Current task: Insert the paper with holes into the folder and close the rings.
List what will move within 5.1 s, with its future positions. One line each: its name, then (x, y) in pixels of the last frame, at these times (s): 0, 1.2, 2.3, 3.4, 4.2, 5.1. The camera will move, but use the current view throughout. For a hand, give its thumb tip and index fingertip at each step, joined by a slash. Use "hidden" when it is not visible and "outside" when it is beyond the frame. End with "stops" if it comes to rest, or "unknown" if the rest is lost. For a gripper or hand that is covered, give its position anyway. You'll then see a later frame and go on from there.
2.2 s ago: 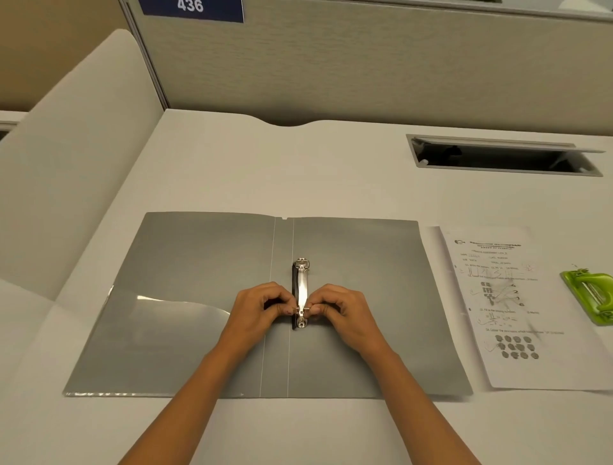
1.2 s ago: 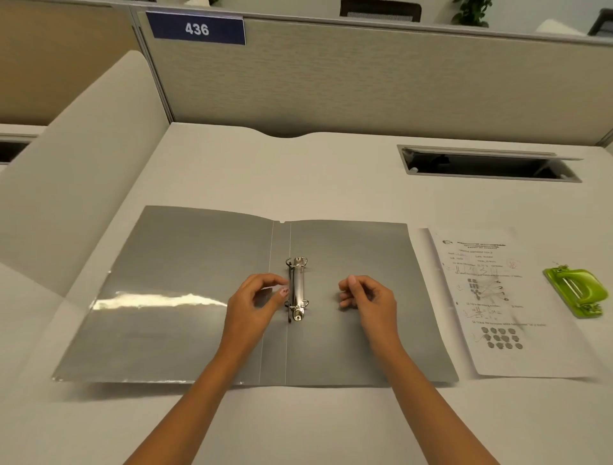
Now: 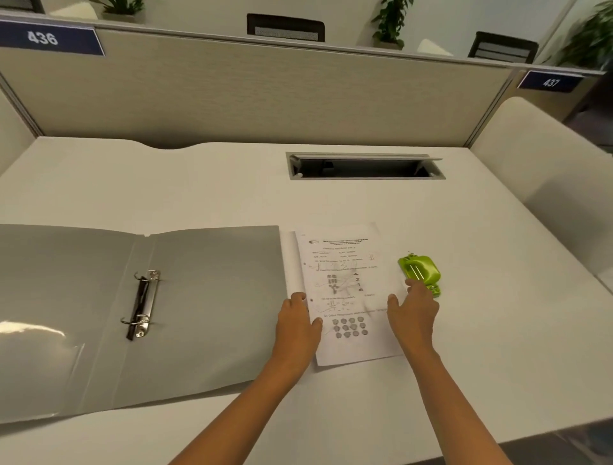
hole-punched printed paper sheets: (351, 291) (272, 268) (204, 287) (198, 301) (206, 301) (209, 305)
left hand: (319, 316)/(307, 295) (193, 289)/(212, 290) (150, 278)/(148, 278) (136, 315)/(134, 324) (151, 327)/(152, 329) (144, 314)/(107, 289)
right hand: (392, 297)/(406, 285) (330, 283)/(333, 271) (246, 281)/(248, 266) (247, 299)/(254, 283) (251, 295)/(258, 278) (162, 323)/(195, 287)

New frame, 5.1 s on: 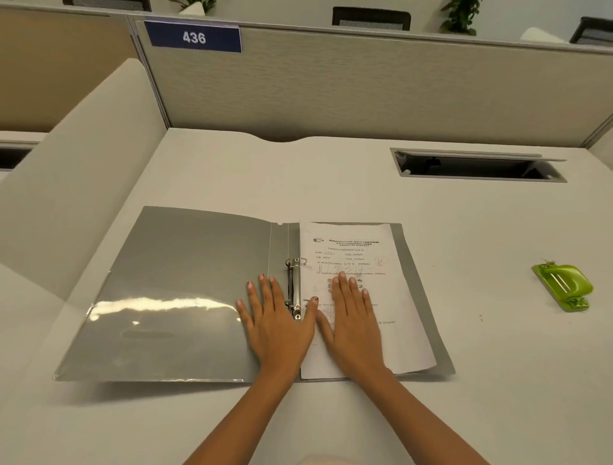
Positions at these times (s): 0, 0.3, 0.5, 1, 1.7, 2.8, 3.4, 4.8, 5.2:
left hand: (311, 298)/(266, 272) (313, 296)/(266, 276) (310, 297)/(266, 277) (308, 296)/(266, 276) (295, 283)/(287, 285) (295, 284)/(285, 272) (304, 272)/(301, 252) (313, 308)/(306, 258) (314, 308)/(295, 261)
right hand: (320, 308)/(339, 276) (346, 306)/(368, 276) (361, 307)/(383, 278) (363, 306)/(384, 278) (364, 306)/(384, 279) (364, 306)/(384, 281) (365, 306)/(384, 280) (367, 305)/(385, 281) (403, 325)/(421, 319)

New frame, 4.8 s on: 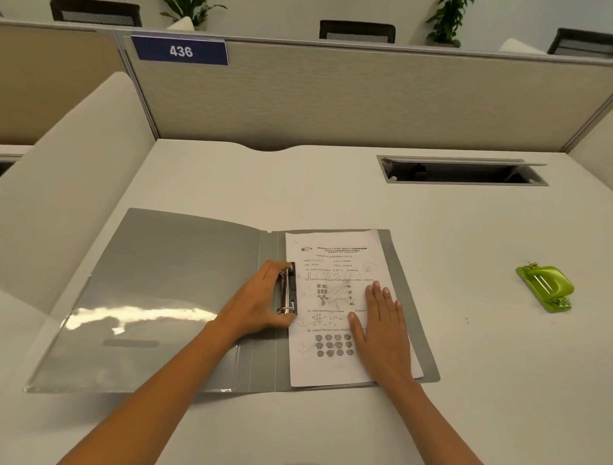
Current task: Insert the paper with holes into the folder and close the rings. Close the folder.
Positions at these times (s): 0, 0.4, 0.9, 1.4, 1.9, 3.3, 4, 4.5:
hole-punched printed paper sheets: (345, 304) (343, 304) (345, 303) (346, 301) (323, 300) (290, 305) (296, 296) (249, 300)
left hand: (300, 315)/(292, 265) (301, 316)/(282, 269) (297, 297)/(284, 266) (324, 283)/(326, 267) (281, 225)/(298, 238) (207, 276)/(214, 278) (210, 275)/(212, 259) (225, 233)/(242, 257)
right hand: (353, 311)/(372, 286) (390, 330)/(408, 323) (403, 325)/(408, 325) (410, 307)/(414, 309) (290, 280)/(295, 282) (397, 319)/(399, 312) (382, 270)/(374, 268) (232, 281)/(233, 272)

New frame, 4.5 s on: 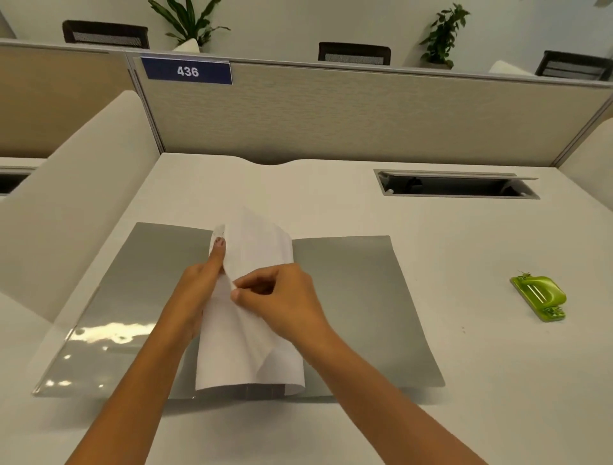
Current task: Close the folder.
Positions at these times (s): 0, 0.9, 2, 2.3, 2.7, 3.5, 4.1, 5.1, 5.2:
gray ring binder folder: (268, 313) (268, 313) (268, 313) (268, 313) (268, 313) (268, 313) (268, 313) (261, 324) (265, 324)
hole-punched printed paper sheets: (251, 307) (236, 311) (270, 303) (326, 314) (340, 318) (338, 317) (345, 318) stops
left hand: (229, 242)/(244, 265) (209, 279)/(215, 287) (249, 257)/(245, 252) (322, 263)/(303, 246) (311, 287)/(312, 277) (295, 306)/(292, 285) (212, 343)/(153, 330) (176, 350)/(180, 319) (188, 357)/(196, 316)
right hand: (235, 287)/(236, 279) (337, 326)/(358, 300) (342, 325)/(354, 302) (359, 314)/(353, 306) (397, 302)/(381, 311) (405, 324)/(407, 303) (316, 330)/(324, 300) (324, 334)/(322, 311) (328, 332)/(324, 313)

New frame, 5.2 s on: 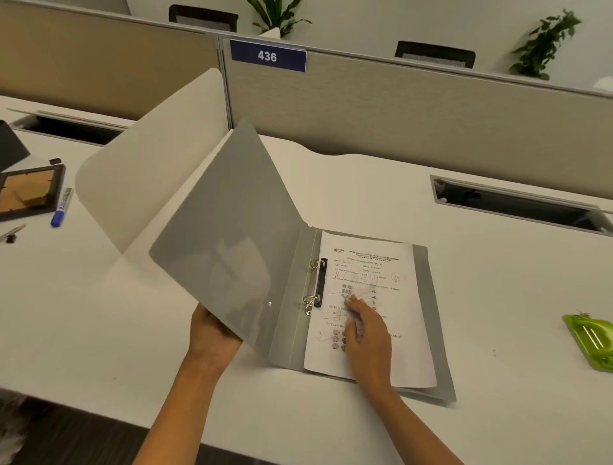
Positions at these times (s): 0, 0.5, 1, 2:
gray ring binder folder: (294, 288) (346, 281) (380, 299) (363, 305)
left hand: (226, 295)/(237, 267) (327, 248)/(323, 216) (410, 321)/(389, 267) (389, 316)/(369, 288)
right hand: (350, 318)/(350, 300) (416, 283)/(392, 282) (441, 298)/(460, 274) (427, 334)/(438, 322)

